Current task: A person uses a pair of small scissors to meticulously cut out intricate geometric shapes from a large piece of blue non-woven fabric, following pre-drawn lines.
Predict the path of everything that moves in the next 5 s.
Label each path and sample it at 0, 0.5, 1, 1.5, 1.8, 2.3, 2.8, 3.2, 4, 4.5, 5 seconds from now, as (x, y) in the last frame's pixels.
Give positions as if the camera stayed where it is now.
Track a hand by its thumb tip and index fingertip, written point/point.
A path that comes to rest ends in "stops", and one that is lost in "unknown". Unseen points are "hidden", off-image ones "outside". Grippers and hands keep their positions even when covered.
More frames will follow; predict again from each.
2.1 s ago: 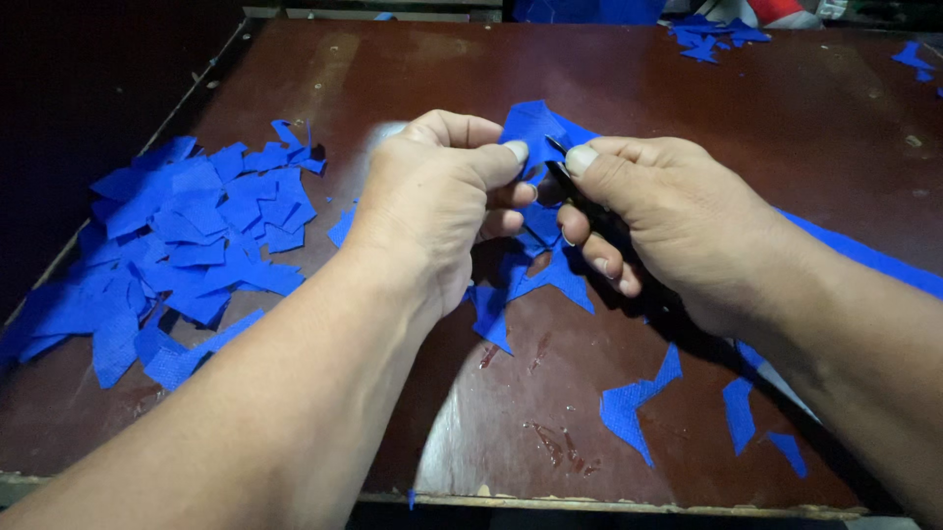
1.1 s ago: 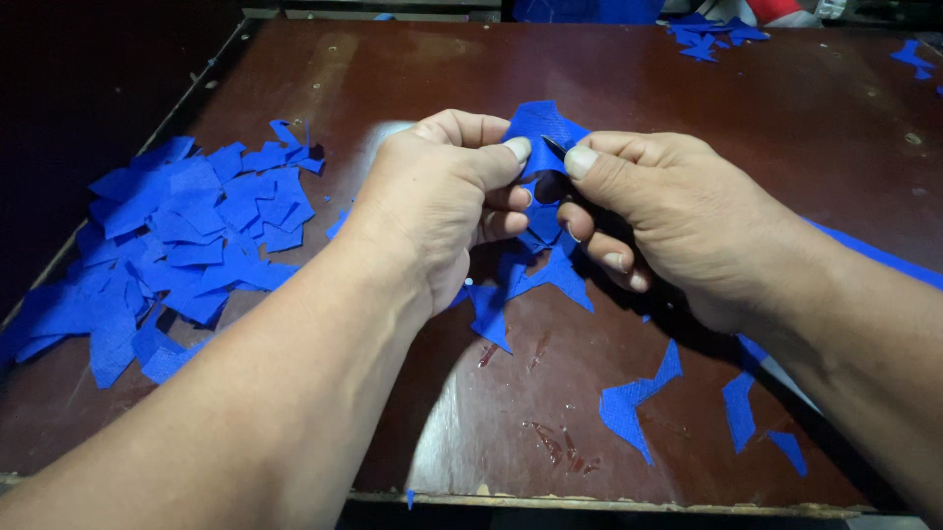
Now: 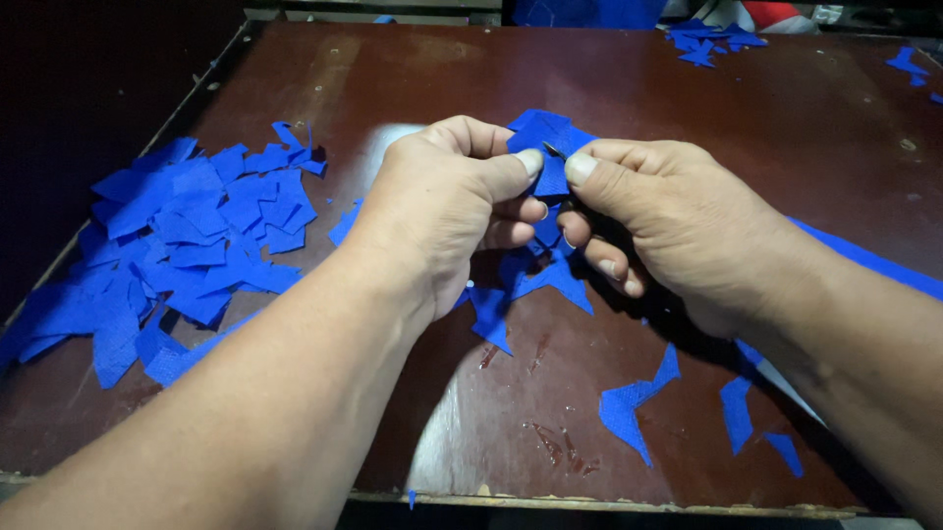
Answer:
left hand: (541, 156)/(518, 155) (533, 150)/(514, 147) (537, 156)/(520, 155) (532, 146)/(509, 146) (518, 151)/(495, 138) (546, 153)/(522, 152) (540, 148)/(519, 149) (547, 143)/(515, 145) (567, 159)/(536, 162) (564, 156)/(530, 166) (563, 161)/(521, 167)
right hand: (567, 158)/(555, 207) (558, 159)/(563, 208) (568, 154)/(565, 202) (579, 150)/(571, 227) (580, 156)/(569, 228) (568, 151)/(563, 201) (569, 142)/(571, 204) (562, 147)/(561, 195) (576, 147)/(581, 198) stops

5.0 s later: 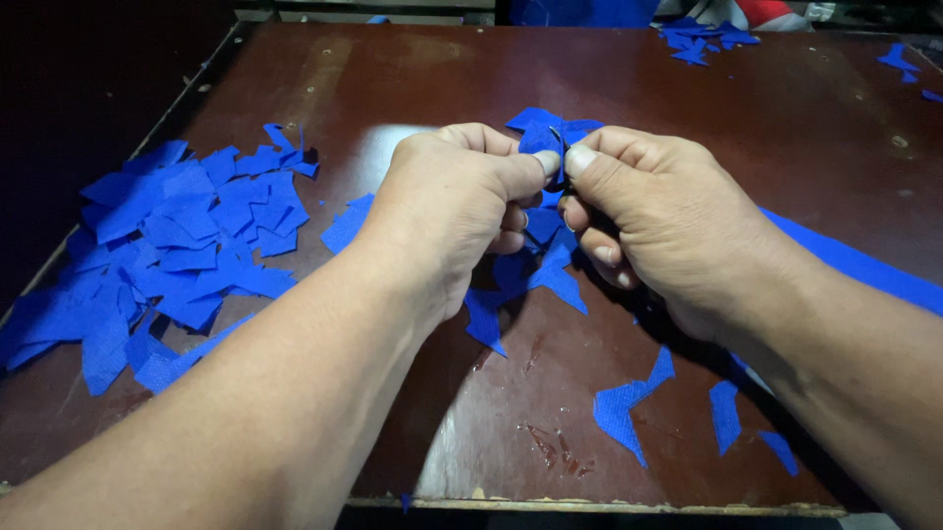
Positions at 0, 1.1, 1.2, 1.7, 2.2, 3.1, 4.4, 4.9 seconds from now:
left hand: (555, 160)/(512, 167) (514, 146)/(514, 137) (514, 139)/(498, 139) (509, 143)/(497, 141) (523, 144)/(514, 151) (535, 148)/(523, 157) (528, 149)/(522, 147) (522, 144)/(513, 153)
right hand: (568, 147)/(570, 191) (574, 155)/(565, 201) (574, 154)/(568, 200) (565, 153)/(542, 195) (556, 162)/(566, 208) (561, 154)/(566, 201) (590, 146)/(557, 191) (571, 155)/(557, 201)

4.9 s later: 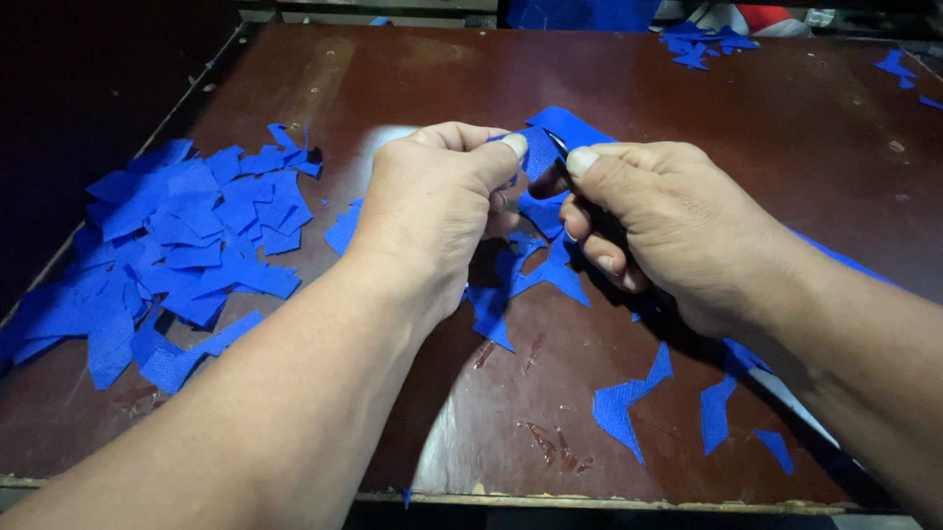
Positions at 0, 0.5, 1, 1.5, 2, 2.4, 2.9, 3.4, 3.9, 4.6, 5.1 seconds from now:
small black scissors: (598, 218) (602, 205) (604, 209) (597, 217) (604, 207) (604, 212) (598, 216) (588, 175) (670, 135) (786, 106) (802, 154)
large blue fabric sheet: (575, 131) (570, 122) (582, 124) (575, 127) (575, 124) (816, 251) (816, 251) (816, 251) (613, 191) (738, 211) (740, 190)
small blue fabric cutout: (536, 152) (522, 146) (520, 139) (540, 157) (535, 152) (451, 109) (195, 167) hidden hidden hidden hidden
left hand: (524, 144)/(514, 153) (506, 145)/(512, 141) (512, 147)/(509, 141) (530, 150)/(521, 156) (521, 147)/(523, 150) (440, 119)/(431, 113) (192, 184)/(183, 146) (544, 269)/(511, 251) (588, 291)/(533, 235) (644, 274)/(638, 209) (651, 264)/(628, 203)
right hand: (572, 156)/(558, 201) (584, 140)/(553, 180) (584, 140)/(545, 172) (572, 145)/(566, 222) (583, 135)/(568, 172) (581, 140)/(549, 172) (579, 148)/(541, 175) (562, 208)/(544, 190) (638, 175)/(619, 143) (739, 158)/(727, 135) (760, 181)/(791, 160)

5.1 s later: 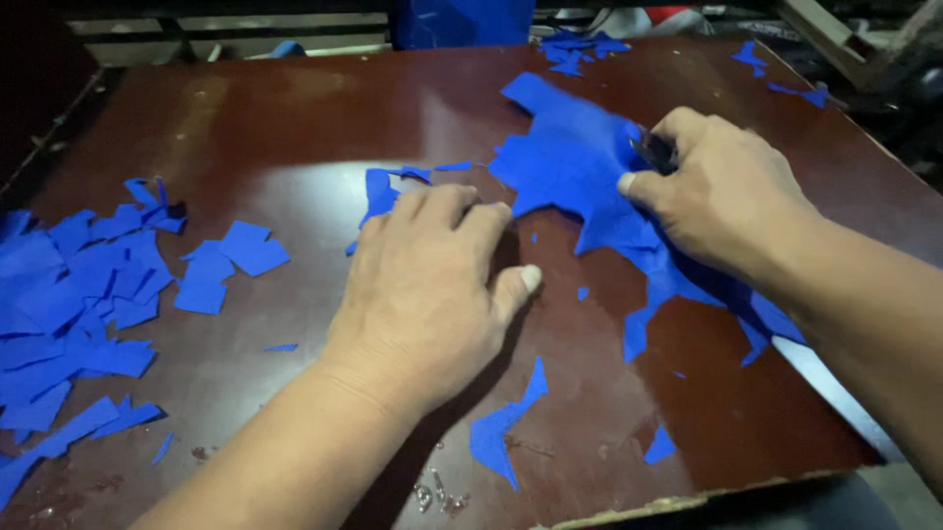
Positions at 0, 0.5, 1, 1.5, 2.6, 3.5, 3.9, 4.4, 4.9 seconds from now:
small black scissors: (657, 152) (644, 181) (658, 186) (650, 182) (714, 107) (519, 194) (579, 221) (529, 238) (529, 231)
large blue fabric sheet: (611, 191) (602, 222) (573, 224) (561, 233) (502, 169) (449, 191) (419, 179) (409, 183) (416, 152)
left hand: (530, 278)/(504, 222) (503, 198)/(517, 53) (443, 178)/(440, 181) (448, 194)/(435, 209) (392, 188)/(405, 164) (387, 198)/(353, 181) (359, 193)/(337, 155) (363, 174)/(333, 135) (394, 139)/(413, 166)
right hand: (626, 181)/(653, 157) (653, 199)/(637, 164) (652, 179)/(624, 143) (655, 189)/(637, 168) (665, 104)/(643, 76) (498, 223)/(507, 187) (535, 163)/(516, 172) (471, 201)/(505, 193) (472, 188)/(488, 177)

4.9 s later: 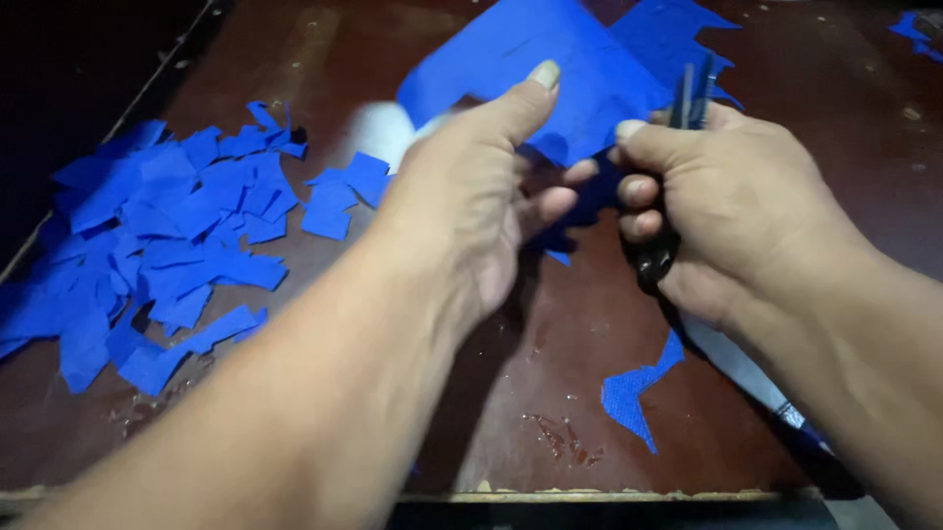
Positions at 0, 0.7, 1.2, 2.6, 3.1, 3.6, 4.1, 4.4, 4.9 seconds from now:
small black scissors: (670, 191) (612, 227) (613, 218) (609, 218) (609, 216) (728, 159) (611, 208) (590, 214) (577, 220)
large blue fabric sheet: (582, 81) (549, 88) (542, 94) (547, 88) (555, 79) (545, 96) (536, 93) (520, 94) (520, 96)
left hand: (553, 66)/(558, 103) (542, 112)/(508, 122) (544, 116)/(503, 123) (551, 120)/(530, 125) (538, 113)/(501, 105) (509, 152)/(511, 104) (504, 112)/(487, 110) (486, 132)/(464, 127) (475, 144)/(456, 120)
right hand: (610, 137)/(635, 125) (595, 146)/(575, 203) (596, 135)/(594, 180) (594, 137)/(582, 216) (586, 142)/(583, 218) (729, 67)/(607, 146) (575, 147)/(546, 194) (557, 162)/(519, 213) (537, 162)/(512, 213)

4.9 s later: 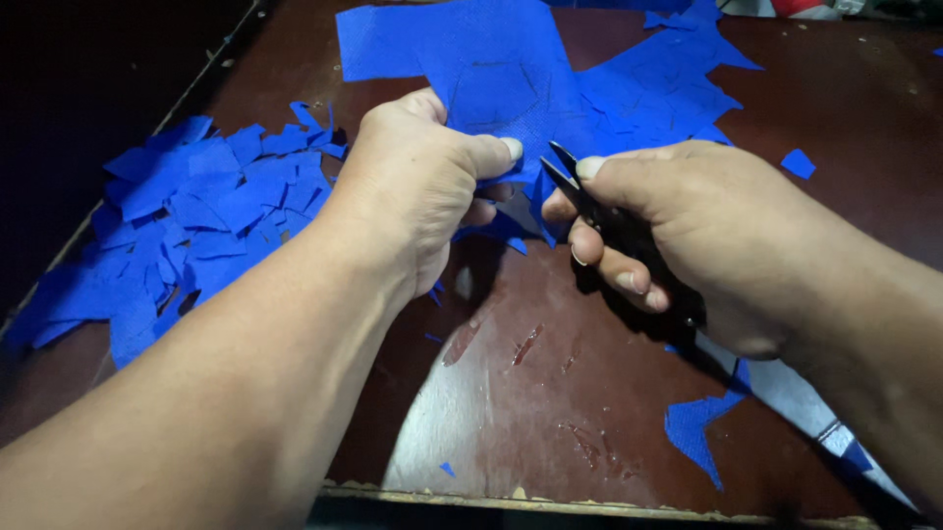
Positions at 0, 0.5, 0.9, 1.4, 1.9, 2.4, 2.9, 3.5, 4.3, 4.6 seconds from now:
small black scissors: (619, 228) (616, 226) (606, 228) (595, 224) (592, 215) (584, 207) (584, 206) (673, 170) (639, 202) (622, 214)
large blue fabric sheet: (567, 103) (564, 92) (575, 93) (576, 89) (580, 88) (586, 87) (582, 98) (589, 147) (561, 161) (551, 122)
left hand: (517, 149)/(501, 124) (519, 139)/(492, 119) (525, 153)/(501, 135) (536, 150)/(513, 130) (543, 143)/(503, 132) (548, 156)/(514, 134) (553, 157)/(521, 142) (532, 157)/(498, 104) (517, 126)/(500, 118) (506, 108)/(494, 108)
right hand: (583, 169)/(553, 218) (584, 173)/(551, 222) (572, 169)/(548, 208) (563, 168)/(571, 210) (571, 162)/(578, 210) (566, 156)/(575, 214) (574, 160)/(581, 217) (651, 83)/(624, 138) (603, 140)/(559, 187) (586, 159)/(557, 210)

